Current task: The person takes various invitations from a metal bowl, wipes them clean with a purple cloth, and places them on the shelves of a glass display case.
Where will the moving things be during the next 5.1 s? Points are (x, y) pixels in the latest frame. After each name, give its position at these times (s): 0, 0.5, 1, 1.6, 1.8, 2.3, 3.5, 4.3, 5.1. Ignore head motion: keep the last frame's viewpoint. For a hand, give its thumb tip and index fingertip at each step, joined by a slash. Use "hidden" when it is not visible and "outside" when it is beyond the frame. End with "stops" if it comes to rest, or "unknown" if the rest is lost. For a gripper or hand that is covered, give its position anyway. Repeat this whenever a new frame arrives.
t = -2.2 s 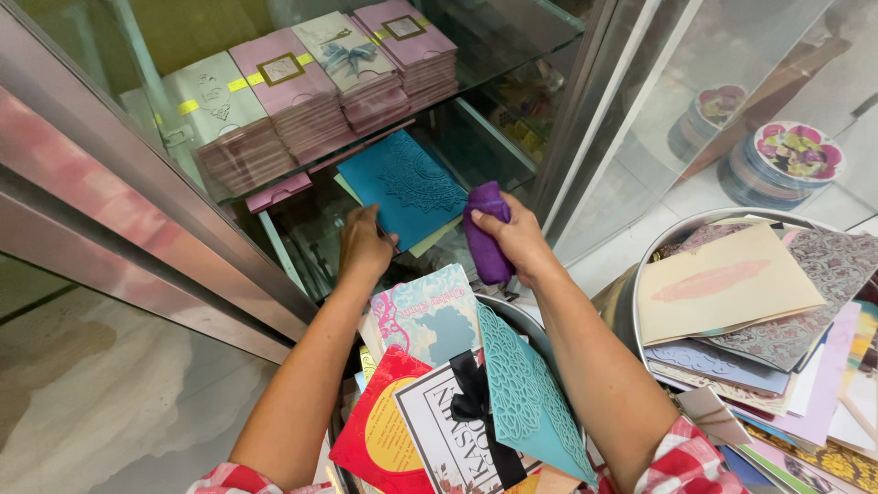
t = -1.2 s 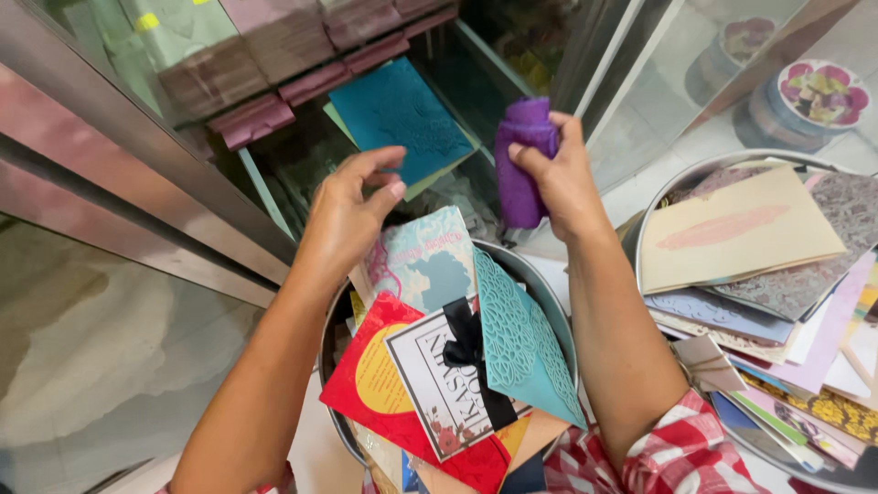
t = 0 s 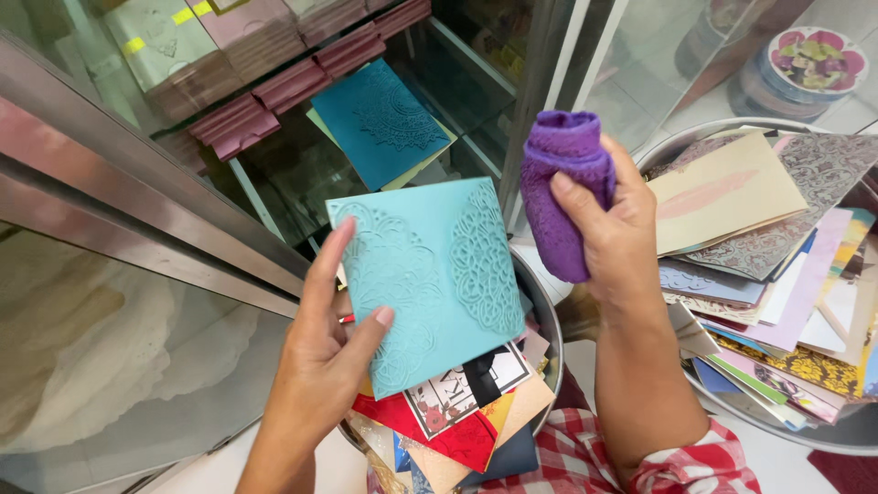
rolled purple cloth: (565, 192) (483, 226) (459, 227) (406, 266) (424, 222) (460, 223) (480, 146) (476, 147) (470, 150)
light turquoise lace-cut invitation: (428, 281) (421, 256) (417, 244) (443, 241) (453, 263) (393, 174) (388, 134) (385, 134) (380, 131)
left hand: (386, 317)/(356, 237) (392, 311)/(324, 243) (392, 300)/(370, 252) (416, 310)/(399, 254) (433, 317)/(423, 271) (363, 245)/(343, 206) (359, 162)/(322, 153) (375, 179)/(357, 170) (372, 186)/(347, 170)
right hand: (554, 190)/(572, 140) (481, 258)/(478, 197) (454, 260)/(448, 203) (433, 290)/(396, 244) (444, 262)/(415, 205) (457, 258)/(442, 195) (466, 133)/(473, 117) (461, 132)/(470, 116) (454, 139)/(461, 124)

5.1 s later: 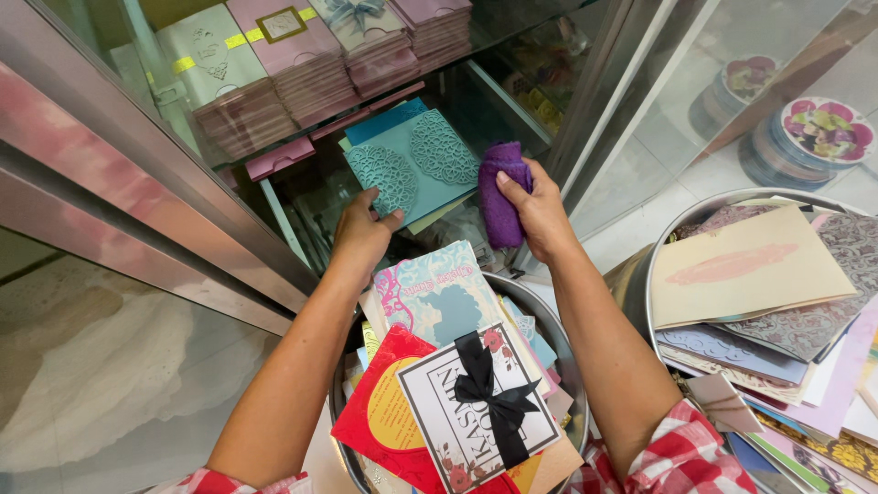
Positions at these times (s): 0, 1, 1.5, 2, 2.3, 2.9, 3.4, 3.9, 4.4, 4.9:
rolled purple cloth: (503, 193) (557, 223) (544, 332) (576, 331) (642, 329) (474, 350) (476, 359) (518, 301) (565, 271) (480, 319)
light turquoise lace-cut invitation: (414, 166) (421, 185) stops
white invitation with black ribbon: (479, 409) (479, 409) (479, 409) (484, 424) (466, 340) (475, 286) (472, 287) (470, 303) (474, 306) (488, 322)
left hand: (401, 220)/(376, 200) (386, 316)/(389, 289) (454, 420)/(433, 351) (434, 411)/(436, 364) (398, 377)/(399, 356) (462, 381)/(459, 328) (457, 374)/(453, 325) (462, 373)/(461, 327) (452, 375)/(456, 347) (470, 379)/(474, 355)
right hand: (489, 181)/(496, 167) (548, 209)/(561, 171) (539, 328)/(542, 281) (575, 330)/(579, 280) (632, 337)/(660, 278) (491, 376)/(467, 334) (492, 378)/(466, 346) (532, 332)/(518, 288) (555, 301)/(565, 254) (496, 340)/(473, 302)

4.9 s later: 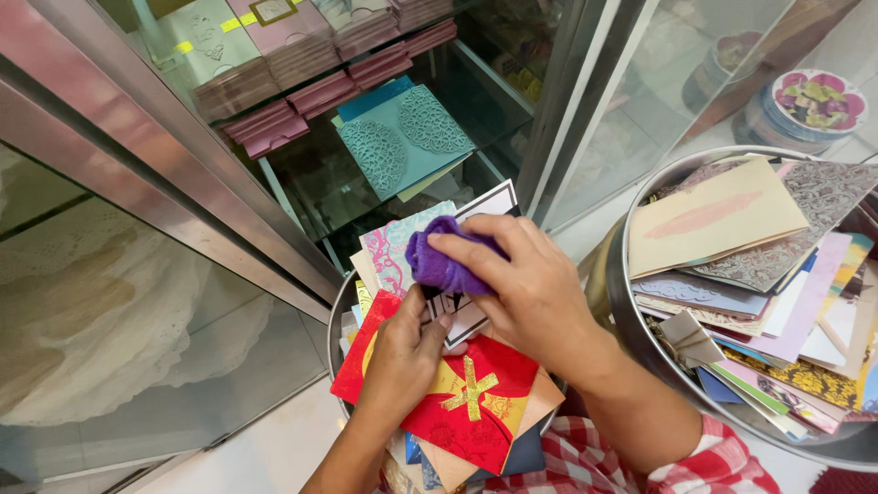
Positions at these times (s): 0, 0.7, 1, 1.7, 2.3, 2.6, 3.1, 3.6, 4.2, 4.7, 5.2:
rolled purple cloth: (451, 257) (471, 220) (473, 217) (480, 149) (483, 161) (484, 161) (503, 144) (523, 218) (551, 265) (595, 257) (431, 320)
white invitation with black ribbon: (464, 268) (457, 266) (433, 226) (392, 125) (399, 138) stops
red and gold invitation: (442, 387) (442, 387) (442, 387) (442, 387) (442, 387) (442, 387) (442, 387) (442, 387) (421, 385) (392, 292) (447, 256)
left hand: (451, 323)/(455, 303) (440, 320)/(446, 291) (418, 285)/(419, 251) (378, 169)/(365, 154) (380, 172)/(359, 164) (374, 172)/(352, 164) (372, 198)/(363, 180) (355, 299)/(356, 262) (384, 389)/(364, 321) (353, 349)/(334, 315) (422, 335)/(389, 297)
right hand: (468, 277)/(443, 239) (490, 248)/(466, 204) (483, 245)/(466, 203) (471, 154)/(479, 117) (461, 158)/(474, 141) (461, 158)/(472, 143) (488, 142)/(503, 107) (503, 220)/(514, 170) (538, 271)/(541, 219) (576, 274)/(595, 208) (455, 344)/(430, 299)

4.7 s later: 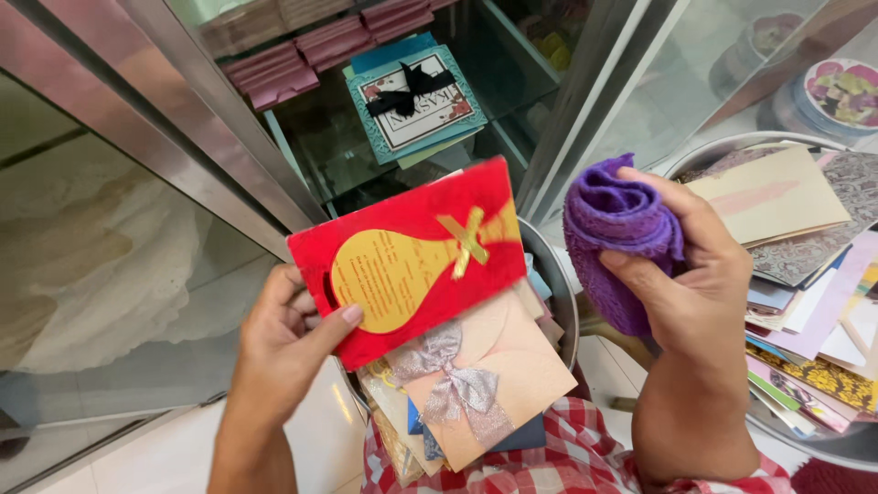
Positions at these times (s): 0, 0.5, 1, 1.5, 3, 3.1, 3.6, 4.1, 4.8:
rolled purple cloth: (621, 240) (441, 296) (437, 244) (425, 267) (507, 170) (543, 145) (516, 224) (517, 175) (492, 119)
red and gold invitation: (409, 262) (459, 227) (484, 229) (445, 212) (450, 237) (453, 228) (423, 203) (393, 172) (388, 93)
left hand: (357, 321)/(338, 284) (429, 311)/(397, 269) (449, 322)/(422, 273) (418, 309)/(383, 262) (415, 319)/(391, 268) (410, 317)/(386, 266) (385, 302)/(348, 255) (364, 249)/(319, 205) (387, 132)/(317, 114)
right hand: (599, 257)/(626, 188) (464, 322)/(442, 273) (464, 286)/(439, 223) (453, 295)/(425, 245) (519, 204)/(513, 147) (543, 185)/(547, 125) (516, 257)/(511, 203) (504, 191)/(515, 139) (469, 116)/(479, 90)

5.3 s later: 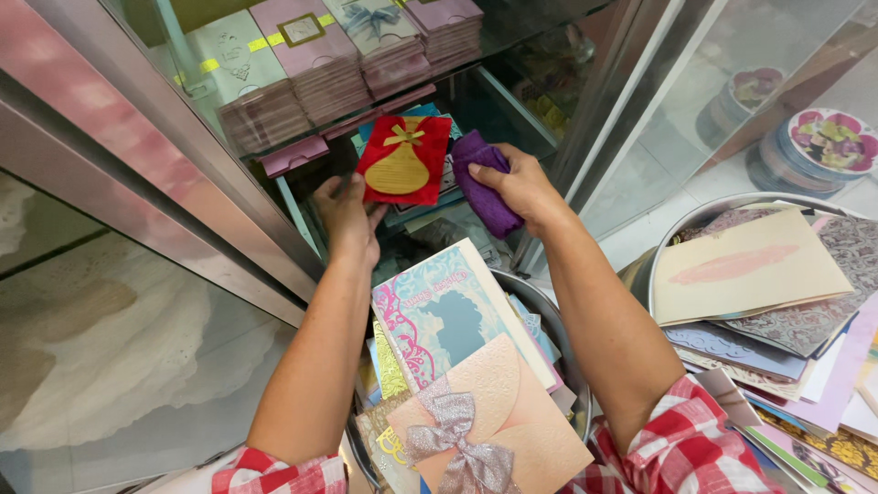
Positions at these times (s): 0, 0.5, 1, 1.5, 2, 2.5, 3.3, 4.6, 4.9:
rolled purple cloth: (486, 182) (490, 176) (500, 174) (522, 186) (539, 283) (562, 343) (538, 331) (469, 336) (526, 292)
peach invitation with silver bow: (490, 429) (490, 429) (490, 429) (490, 429) (490, 429) (493, 435) (488, 381) (476, 360) (456, 340)
left hand: (359, 184)/(338, 187) (392, 208)/(380, 189) (400, 205)/(386, 188) (401, 237)/(396, 208) (405, 381)/(408, 352) (431, 422)/(422, 411) (421, 422)/(425, 390) (410, 407)/(406, 366) (388, 399)/(382, 362)
right hand: (464, 177)/(473, 160) (473, 169)/(481, 154) (482, 166)/(491, 148) (512, 178)/(517, 153) (532, 286)/(534, 240) (556, 351)/(556, 297) (530, 358)/(535, 302) (500, 354)/(464, 316) (540, 317)/(524, 276)

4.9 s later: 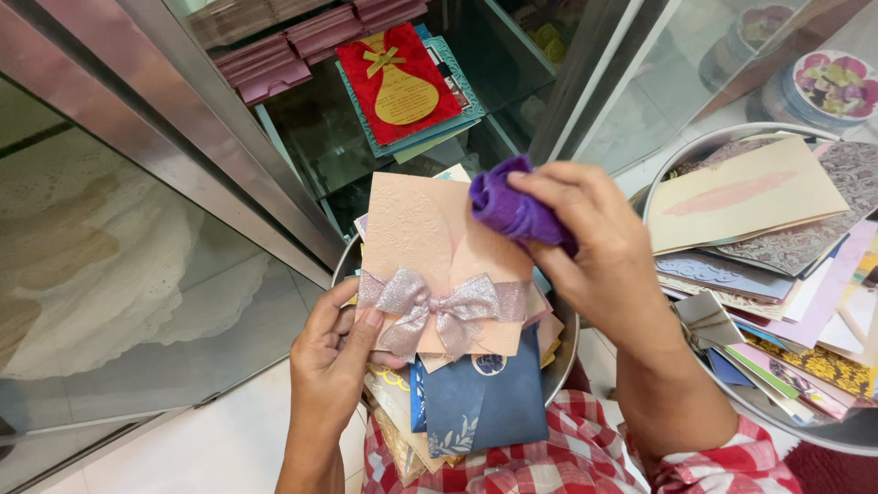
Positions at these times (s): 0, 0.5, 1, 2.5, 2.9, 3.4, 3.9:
rolled purple cloth: (519, 209) (524, 219) (524, 254) (514, 120) (509, 121) (518, 151) (524, 224)
peach invitation with silver bow: (446, 266) (442, 260) (391, 216) (405, 81) (408, 82) stops
left hand: (377, 323)/(372, 290) (374, 318)/(366, 286) (356, 301)/(331, 279) (384, 132)/(359, 109) (386, 127)/(353, 109) (382, 146)/(363, 131) (364, 272)/(364, 252)
right hand: (533, 235)/(517, 190) (527, 250)/(519, 202) (530, 279)/(518, 232) (493, 121)/(508, 90) (490, 119)/(503, 91) (499, 153)/(515, 111) (511, 227)/(524, 178)

